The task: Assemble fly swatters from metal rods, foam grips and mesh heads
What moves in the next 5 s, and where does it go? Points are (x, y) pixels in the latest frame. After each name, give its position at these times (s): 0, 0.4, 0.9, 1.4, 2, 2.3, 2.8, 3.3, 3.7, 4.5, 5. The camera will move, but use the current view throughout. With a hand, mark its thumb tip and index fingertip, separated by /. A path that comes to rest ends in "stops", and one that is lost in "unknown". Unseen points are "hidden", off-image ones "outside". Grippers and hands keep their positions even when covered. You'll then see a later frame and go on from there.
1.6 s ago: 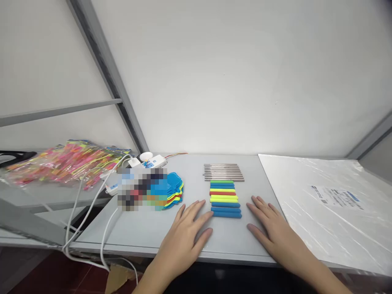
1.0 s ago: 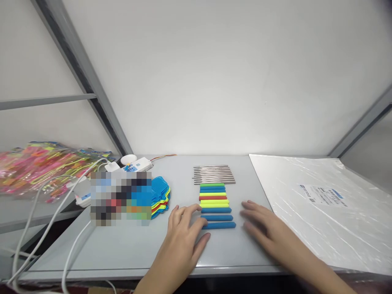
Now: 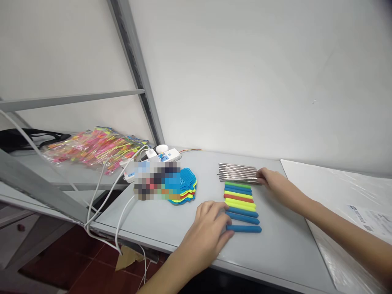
blue foam grip: (244, 229) (231, 221) (264, 241) (266, 242) (267, 246) (244, 244) (222, 239) (212, 233) (210, 233) (168, 208) (177, 214)
telescopic metal rod: (241, 181) (361, 156) (338, 223) (307, 213) (318, 226) (294, 231) (249, 229) (237, 221) (224, 218) (173, 189) (185, 195)
blue mesh swatter head: (180, 180) (180, 180) (180, 180) (180, 180) (180, 180) (180, 180) (180, 180) (180, 180) (180, 180) (182, 183) (237, 166)
left hand: (231, 232)/(232, 228) (221, 199)/(224, 203) (278, 242)/(284, 235) (279, 241)/(284, 241) (282, 247)/(283, 241) (261, 246)/(266, 237) (210, 222)/(222, 222) (206, 209)/(217, 220) (209, 219)/(214, 237) (169, 209)/(175, 204) (177, 213)/(186, 208)
right hand: (259, 178)/(259, 181) (342, 185)/(324, 176) (299, 230)/(292, 226) (276, 229)/(276, 233) (314, 217)/(295, 224) (308, 204)/(291, 207) (279, 190)/(272, 215) (255, 192)/(246, 217) (233, 191)/(225, 215) (184, 203)/(180, 190) (248, 186)/(254, 179)

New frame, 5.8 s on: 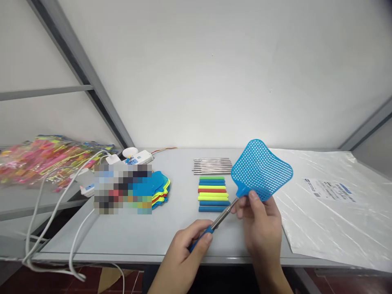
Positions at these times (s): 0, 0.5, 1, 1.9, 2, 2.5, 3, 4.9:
blue foam grip: (200, 238) (198, 242) (205, 242) (217, 245) (222, 230) (209, 238) (204, 236) (271, 210)
telescopic metal rod: (224, 215) (220, 214) (231, 223) (242, 223) (233, 211) (223, 221) (222, 217) (264, 180)
blue mesh swatter head: (261, 170) (261, 176) (280, 188) (292, 181) (265, 161) (257, 181) (256, 185) (264, 161)
left hand: (209, 235)/(213, 220) (206, 234)/(209, 222) (212, 238)/(216, 227) (231, 236)/(234, 228) (225, 228)/(230, 219) (211, 238)/(213, 229) (201, 235)/(207, 222) (272, 194)/(267, 185)
right hand: (251, 193)/(248, 199) (249, 197)/(245, 201) (263, 207)/(268, 224) (255, 205)/(260, 228) (235, 213)/(240, 235) (254, 194)/(254, 213) (258, 194)/(259, 184) (275, 206)/(267, 202)

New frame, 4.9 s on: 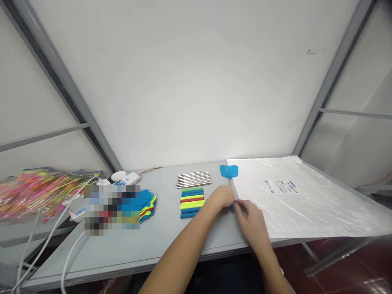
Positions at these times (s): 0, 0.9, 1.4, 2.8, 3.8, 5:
blue foam grip: (233, 207) (227, 204) (224, 202) stops
blue foam grip: (190, 216) (192, 215) (193, 222) (177, 228) (178, 218) (184, 207)
telescopic metal rod: (195, 185) (195, 185) (195, 189) (222, 211) (197, 192) (211, 203)
left hand: (238, 196)/(236, 190) (186, 222)/(187, 224) (188, 226)/(185, 226) (183, 226)/(182, 230) (181, 219)/(181, 226) (167, 185)/(186, 191)
right hand: (236, 204)/(233, 203) (208, 189)/(207, 189) (195, 187)/(196, 188) (210, 211)/(208, 222) (194, 183)/(188, 203) (241, 183)/(235, 206)

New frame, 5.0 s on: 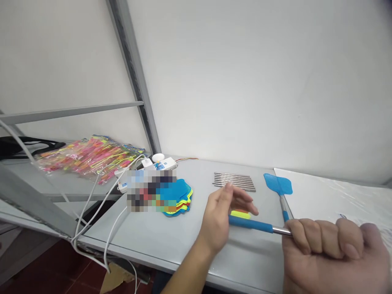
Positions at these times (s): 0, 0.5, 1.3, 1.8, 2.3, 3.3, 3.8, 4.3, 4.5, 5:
blue foam grip: (250, 225) (221, 243) (229, 242) (138, 240) (141, 240) (228, 255) (228, 258) (237, 248) (253, 243) (242, 237)
telescopic metal rod: (293, 234) (259, 243) (258, 231) (144, 202) (148, 203) (252, 238) (251, 239) (264, 242) (284, 241) (269, 233)
blue mesh swatter head: (174, 192) (174, 192) (174, 192) (174, 192) (174, 193) (301, 218) (295, 217) (310, 218) (344, 230) (327, 223)
left hand: (227, 186)/(251, 202) (198, 211)/(219, 232) (232, 223)/(238, 235) (147, 215)/(158, 220) (148, 216)/(156, 216) (244, 250)/(249, 262) (244, 250)/(248, 259) (257, 247)/(255, 264) (274, 243)/(273, 261) (264, 240)/(258, 252)
right hand: (360, 223)/(346, 258) (311, 215)/(305, 262) (283, 206)/(272, 233) (172, 210)/(174, 189) (178, 205)/(174, 205) (283, 232)/(294, 254) (283, 230)/(290, 249) (291, 232)/(300, 254) (315, 239)/(335, 267) (293, 227)/(311, 255)

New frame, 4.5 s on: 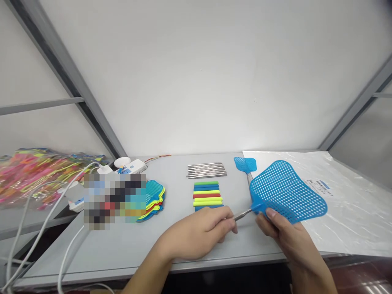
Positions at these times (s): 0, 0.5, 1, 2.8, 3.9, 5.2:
blue foam grip: (217, 226) (207, 224) hidden (146, 232) (105, 233) (82, 234)
telescopic metal rod: (242, 216) (230, 213) (227, 218) (270, 212) (268, 220) (218, 203)
blue mesh swatter head: (286, 193) (274, 191) (267, 198) hidden hidden (328, 178)
left hand: (233, 220)/(234, 235) (225, 221)/(222, 232) (225, 223)/(221, 234) (181, 232)/(177, 244) (127, 235)/(134, 226) (117, 233)/(126, 231)
right hand: (265, 206)/(280, 224) (248, 202)/(262, 221) (228, 208)/(236, 237) (267, 192)/(271, 218) (321, 195)/(323, 224) (350, 178)/(346, 168)

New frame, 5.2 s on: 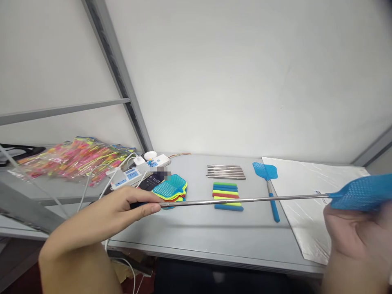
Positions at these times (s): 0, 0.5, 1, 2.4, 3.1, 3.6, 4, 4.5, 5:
blue foam grip: (138, 205) (179, 206) hidden (277, 198) (258, 211) (258, 211) (258, 211) hidden hidden
blue foam grip: (228, 207) (228, 207) (228, 207) (228, 207) (228, 212) (232, 231) (216, 218) (226, 218) (235, 213)
telescopic metal rod: (245, 200) (235, 200) (228, 207) (271, 185) (268, 185) hidden hidden hidden hidden
telescopic metal rod: (226, 178) (226, 178) (226, 178) (226, 178) (223, 179) (224, 179) (230, 160) (254, 179) (248, 181)
blue mesh swatter head: (366, 193) (337, 188) (277, 192) (266, 170) stops
left hand: (159, 210)/(163, 211) (194, 205)/(198, 211) (220, 212)/(219, 225) (194, 208)/(201, 206) (217, 226)/(220, 214) (225, 233)/(225, 229) (218, 211)/(216, 212) (240, 211)/(236, 214) (240, 216)/(241, 217)
right hand: outside/(391, 183) (334, 197)/(341, 187) (287, 196)/(284, 190) (267, 200)/(267, 196) (224, 178)/(225, 183) (224, 178)/(225, 180) (231, 164)/(231, 162) (249, 186)/(256, 183) (242, 193)/(245, 192)

